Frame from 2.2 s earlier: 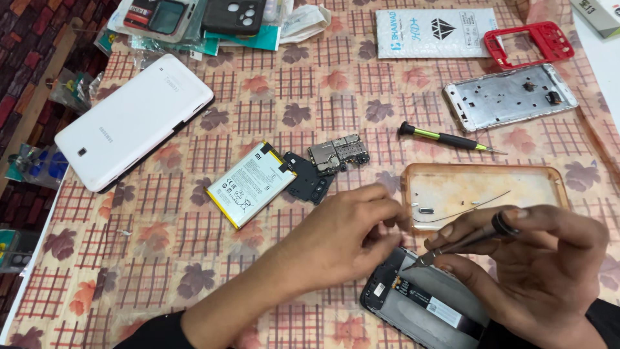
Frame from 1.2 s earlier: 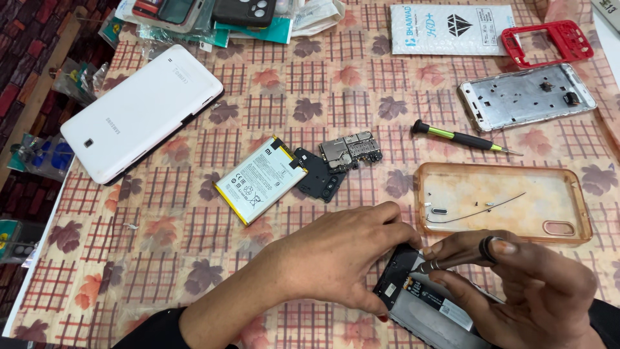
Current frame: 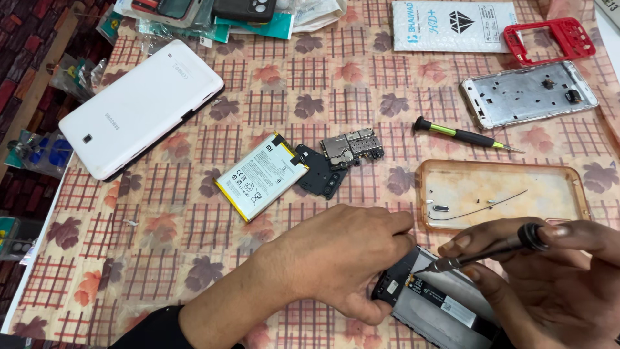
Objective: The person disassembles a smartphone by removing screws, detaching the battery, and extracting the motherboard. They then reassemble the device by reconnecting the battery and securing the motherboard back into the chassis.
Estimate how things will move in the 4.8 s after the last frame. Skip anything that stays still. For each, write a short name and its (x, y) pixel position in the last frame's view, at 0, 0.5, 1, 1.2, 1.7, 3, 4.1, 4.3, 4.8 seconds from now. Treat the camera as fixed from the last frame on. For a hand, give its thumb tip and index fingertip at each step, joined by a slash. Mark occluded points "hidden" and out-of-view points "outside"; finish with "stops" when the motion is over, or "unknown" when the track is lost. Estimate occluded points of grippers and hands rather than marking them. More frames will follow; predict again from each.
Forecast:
silver precision screwdriver: (477, 254) (499, 214) (452, 223) (491, 210) (499, 186) (481, 195) (430, 240) (431, 235) (494, 226)
yellowed clear phone case: (502, 197) (502, 197) (502, 197) (502, 197) (502, 197) (469, 202) stops
narrow black speaker cover: (396, 276) (400, 273) (428, 231) (441, 212) (456, 193) (443, 211) hidden hidden (314, 198)
left hand: (379, 313)/(376, 258) (393, 304)/(384, 263) (414, 262)/(419, 250) (422, 214)/(433, 202) (420, 244)/(431, 217) (421, 226)/(433, 184) (329, 177)/(332, 164) (366, 230)/(361, 207) (380, 320)/(396, 249)
right hand: (478, 264)/(538, 218) (502, 238)/(470, 227) (436, 262)/(441, 238) (461, 229)/(459, 215) (497, 204)/(480, 193) (478, 217)/(463, 199) (430, 307)/(430, 267) (421, 299)/(416, 253) (515, 239)/(525, 192)

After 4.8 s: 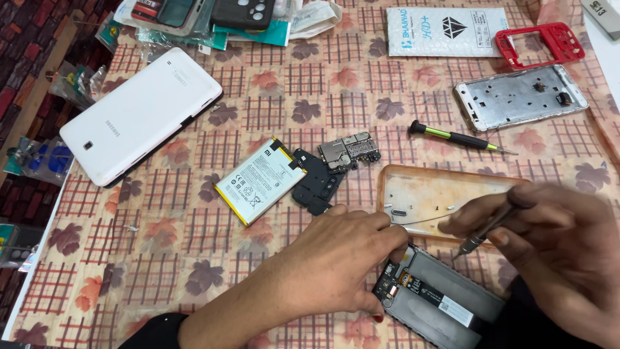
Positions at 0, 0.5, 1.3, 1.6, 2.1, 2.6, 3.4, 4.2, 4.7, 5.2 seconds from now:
silver precision screwdriver: (487, 228) (456, 219) (467, 224) (459, 252) (446, 294) (478, 276) (502, 252) (600, 197) (496, 237) (440, 281)
smartphone chassis with flex cable: (442, 301) (443, 301) (443, 299) (443, 299) (436, 302) (445, 306) (437, 303) (470, 242) (415, 294) (365, 214)
small charging port circuit board: (389, 278) (389, 278) (396, 275) (384, 258) (364, 230) (345, 203) stops
left hand: (377, 323)/(392, 251) (381, 318)/(387, 254) (380, 276)/(373, 270) (350, 220)/(328, 210) (396, 266)/(387, 236) (391, 329)/(444, 229) (392, 293)/(441, 245) (357, 203)/(414, 182) (417, 303)/(443, 223) (353, 186)/(318, 111)
right hand: (508, 241)/(516, 195) (472, 219)/(499, 181) (488, 222)/(508, 181) (491, 229)/(472, 198) (445, 327)/(449, 299) (465, 297)/(460, 288) (483, 268)/(469, 261) (558, 200)/(549, 177) (466, 238)/(451, 222) (433, 288)/(422, 251)

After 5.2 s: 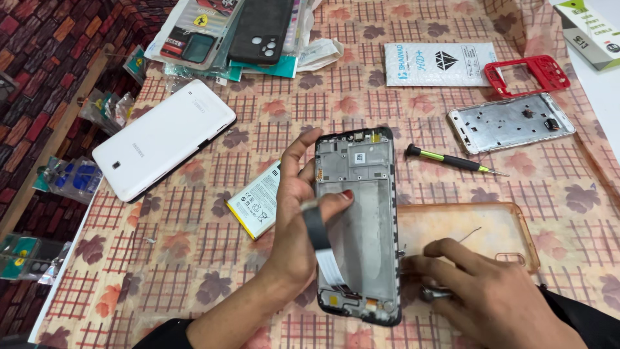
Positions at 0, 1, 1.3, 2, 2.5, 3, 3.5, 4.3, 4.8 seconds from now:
silver precision screwdriver: (436, 294) (494, 273) (436, 317) (490, 238) (486, 265) (488, 263) (489, 274) (481, 264) (479, 270)
smartphone chassis with flex cable: (357, 225) (407, 282) (408, 279) (410, 287) (417, 296) stops
left hand: (348, 201)/(318, 134) (398, 258)/(390, 221) (411, 312)/(414, 263) (407, 263)/(408, 220) (413, 286)/(417, 232) (411, 286)/(427, 224) (412, 286)/(427, 227) (412, 287)/(419, 213) (411, 286)/(418, 213)
right hand: (430, 301)/(419, 264) (470, 269)/(457, 241) (454, 333)/(437, 312) (481, 237)/(471, 234) (478, 257)/(463, 262) (484, 252)/(462, 258) (472, 267)/(462, 262) (471, 262)/(459, 258) (461, 267)/(453, 261)

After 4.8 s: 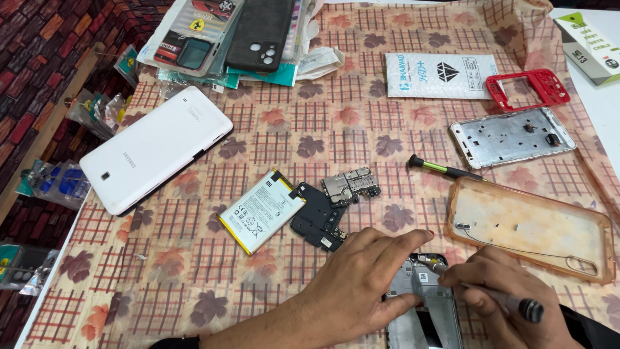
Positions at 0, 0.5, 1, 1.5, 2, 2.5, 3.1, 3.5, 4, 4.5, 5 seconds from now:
silver precision screwdriver: (482, 290) (491, 291) (478, 287) (478, 306) (480, 302) (476, 306) (482, 302) (495, 296) (482, 302) (479, 300) (498, 254)
phone motherboard with metal shields: (351, 186) (351, 186) (352, 187) (356, 211) (380, 237) (381, 259) (388, 272) (391, 269) (398, 266) (389, 249) (416, 266)
left hand: (414, 309)/(423, 233) (341, 198)/(340, 174) (346, 207)/(342, 179) (346, 189)/(354, 188) (373, 219)/(379, 215) (400, 272)/(407, 240) (385, 302)/(413, 255) (385, 304)/(415, 246) (385, 295)/(407, 244) (374, 269)/(397, 233) (397, 289)/(415, 247)
right hand: (464, 287)/(455, 279) (476, 281)/(460, 279) (469, 282)/(453, 277) (470, 308)/(452, 296) (462, 301)/(447, 292) (450, 303)/(440, 296) (458, 300)/(452, 291) (477, 291)/(466, 289) (455, 297)/(447, 291) (459, 295)/(449, 288) (457, 298)/(464, 265)

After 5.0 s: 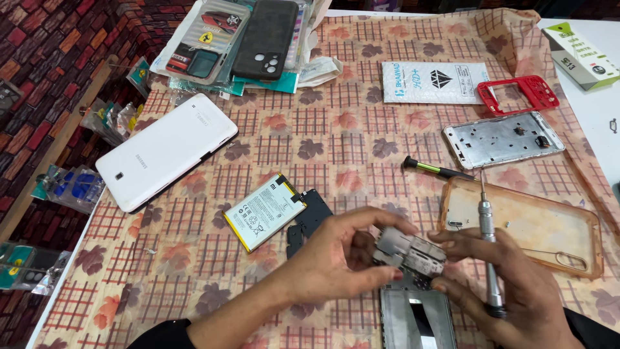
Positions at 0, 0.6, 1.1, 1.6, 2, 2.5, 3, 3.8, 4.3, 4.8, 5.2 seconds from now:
silver precision screwdriver: (488, 242) (517, 212) (516, 209) (509, 222) (494, 238) (476, 248) (495, 264) (475, 260) (471, 264) (477, 256) (487, 243)
phone motherboard with metal shields: (410, 255) (458, 235) (455, 256) (446, 258) (438, 263) (434, 284) (432, 307) (427, 303) (425, 307) (419, 276) (432, 271)
left hand: (391, 276)/(408, 236) outside unknown
right hand: (450, 286)/(457, 254) (491, 237)/(502, 231) (493, 247)/(498, 242) (482, 251)/(488, 244) (470, 264)/(472, 251) (461, 282)/(461, 270) (476, 298)/(479, 294) (458, 304)/(465, 290) (456, 305)/(460, 292) (463, 289)/(455, 274) (470, 270)/(471, 261)

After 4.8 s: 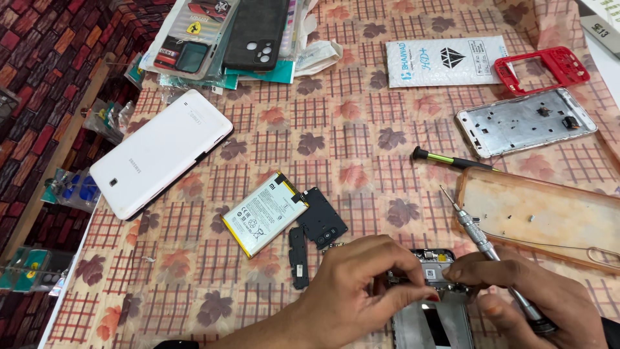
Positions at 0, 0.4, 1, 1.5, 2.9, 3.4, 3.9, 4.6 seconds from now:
silver precision screwdriver: (492, 259) (504, 242) (507, 236) (502, 240) (461, 244) (455, 241) stops
phone motherboard with metal shields: (428, 284) (443, 275) (445, 271) (439, 271) (424, 268) stops
left hand: (432, 297)/(419, 281) (421, 284)/(427, 263) (408, 263)/(426, 254) (404, 270)/(405, 266) (397, 278)/(392, 251) (408, 300)/(390, 247) (407, 302)/(384, 258) (407, 306)/(387, 256)
right hand: (477, 295)/(468, 279) (485, 272)/(486, 261) (490, 266)/(492, 255) (479, 268)/(479, 257) (464, 279)/(454, 251) (462, 287)/(445, 249) (466, 289)/(448, 250) (457, 286)/(446, 249)

